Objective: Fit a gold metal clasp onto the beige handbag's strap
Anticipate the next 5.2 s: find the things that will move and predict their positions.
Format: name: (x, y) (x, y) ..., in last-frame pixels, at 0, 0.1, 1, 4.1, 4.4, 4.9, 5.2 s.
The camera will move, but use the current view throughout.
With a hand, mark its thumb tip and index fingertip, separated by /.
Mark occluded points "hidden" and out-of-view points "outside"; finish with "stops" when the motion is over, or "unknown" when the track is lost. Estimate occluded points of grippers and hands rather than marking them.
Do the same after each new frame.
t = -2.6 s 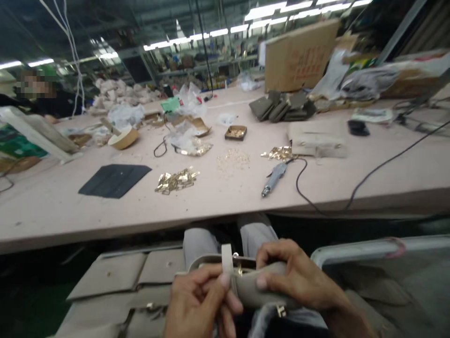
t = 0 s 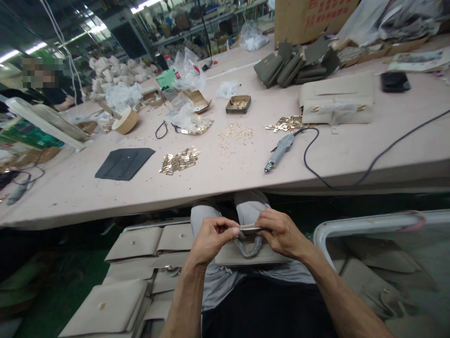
beige handbag with handle and strap: (247, 247) (248, 247) (248, 246) hidden (262, 246) (248, 257) (246, 260)
gold metal clasp: hidden hidden hidden (290, 117) (266, 147) (237, 226) (239, 225)
left hand: (242, 231)/(242, 230) (240, 229)/(238, 230) (228, 236)/(227, 230) unknown
right hand: (261, 229)/(258, 233) (261, 229)/(258, 233) (261, 228)/(258, 225) (287, 120)/(287, 120) (272, 156)/(270, 146) (241, 229)/(246, 233) (243, 230)/(237, 223)

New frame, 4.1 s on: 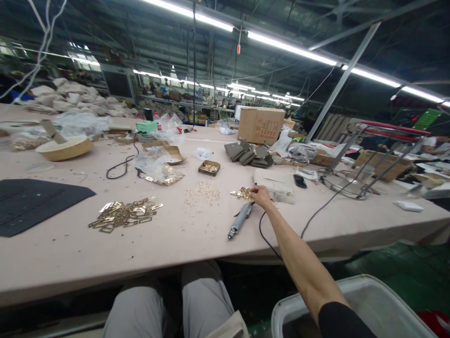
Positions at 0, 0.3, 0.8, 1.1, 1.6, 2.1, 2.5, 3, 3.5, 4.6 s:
gold metal clasp: (250, 192) (236, 217) (197, 323) (199, 320) outside outside outside outside outside (198, 328)
right hand: (249, 194)/(248, 193) (242, 227)/(239, 216) (202, 329)/(207, 335) (204, 330)/(196, 317) (194, 334)/(190, 334) outside outside (197, 336)/outside outside (205, 328)/(202, 336)

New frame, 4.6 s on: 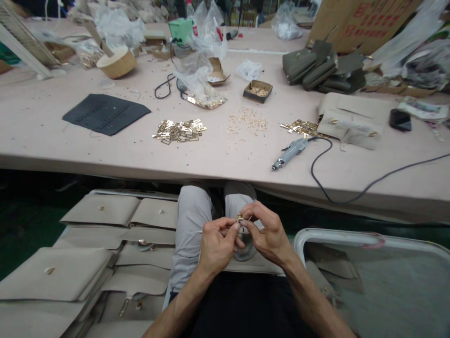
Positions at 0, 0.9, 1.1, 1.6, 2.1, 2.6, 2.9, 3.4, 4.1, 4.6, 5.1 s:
gold metal clasp: (240, 219) (242, 225) (242, 225) (244, 226) (244, 226) (245, 223) (244, 225) (245, 223) (231, 224) (235, 220) (232, 216)
left hand: (241, 224)/(242, 225) (242, 224)/(244, 234) (243, 224)/(246, 233) (244, 223)/(246, 233) (244, 224)/(246, 236) (248, 231)/(250, 228) (248, 230)/(250, 233) (250, 229)/(251, 231) (239, 225)/(239, 236) (239, 221)/(239, 229) (233, 223)/(234, 231)
right hand: (247, 221)/(244, 224) (244, 224)/(244, 222) (244, 226)/(245, 223) (245, 225)/(244, 222) (240, 217)/(244, 220) (245, 215)/(247, 212) (245, 217)/(245, 214) (245, 215)/(247, 214) (231, 217)/(235, 226) (231, 207)/(240, 218) (229, 219)/(228, 212)

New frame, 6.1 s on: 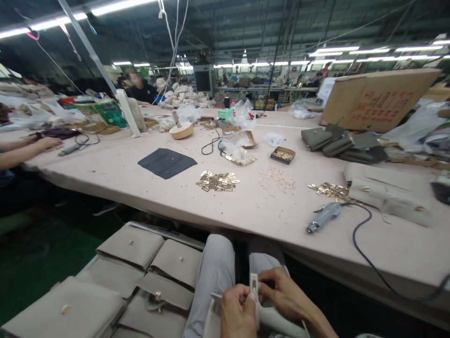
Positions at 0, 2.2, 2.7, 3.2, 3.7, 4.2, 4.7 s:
beige handbag with handle and strap: (262, 324) hidden hidden outside outside stops
gold metal clasp: (254, 284) hidden hidden hidden (267, 278) (266, 283) (268, 285)

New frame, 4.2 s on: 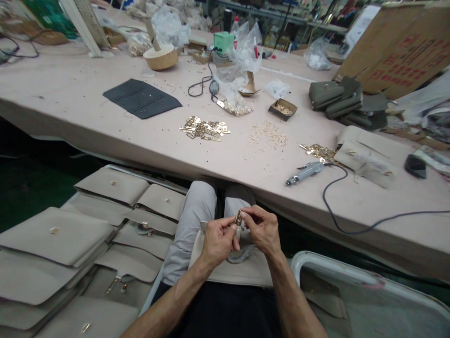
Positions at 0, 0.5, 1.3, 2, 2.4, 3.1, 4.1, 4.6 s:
right hand: (243, 213)/(239, 214) (245, 215)/(240, 214) (246, 217)/(240, 213) (244, 218)/(240, 216) (243, 218)/(240, 218) (242, 215)/(240, 215) (244, 229)/(238, 227) (245, 231)/(237, 228)

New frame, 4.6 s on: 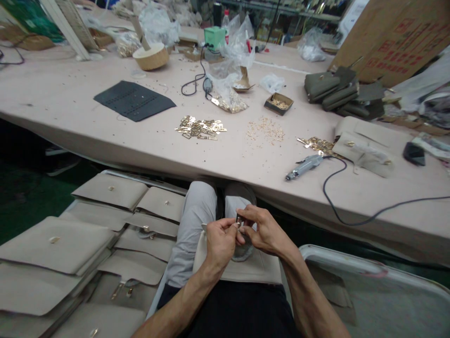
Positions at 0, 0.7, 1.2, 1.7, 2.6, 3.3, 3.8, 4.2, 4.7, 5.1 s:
beige handbag with handle and strap: (242, 260) (241, 258) (242, 259) (240, 258) (246, 258) (246, 248) (251, 245) (248, 242) (249, 242) (249, 238)
gold metal clasp: (240, 220) (240, 217) (239, 217) (238, 216) (240, 216) (235, 212) (228, 216) (230, 213) stops
grey corded electric screwdriver: (304, 167) (304, 167) (304, 167) (304, 167) (304, 167) (306, 165) (318, 159) (303, 155) (289, 144) (284, 146)
left hand: (241, 223)/(243, 221) (240, 222)/(243, 219) (241, 222)/(244, 220) (241, 218)/(244, 220) (244, 214)/(245, 223) (239, 211)/(240, 224) (233, 218)/(233, 229) (235, 212)/(235, 225) (233, 212)/(235, 226) (232, 209)/(234, 223)
right hand: (247, 229)/(238, 227) (241, 215)/(236, 212) (240, 215)/(234, 212) (242, 216)/(235, 213) (242, 212)/(239, 213) (296, 163)/(316, 165) (306, 162)/(310, 157) (306, 140)/(307, 139) (291, 128)/(295, 135) (284, 132)/(292, 135)

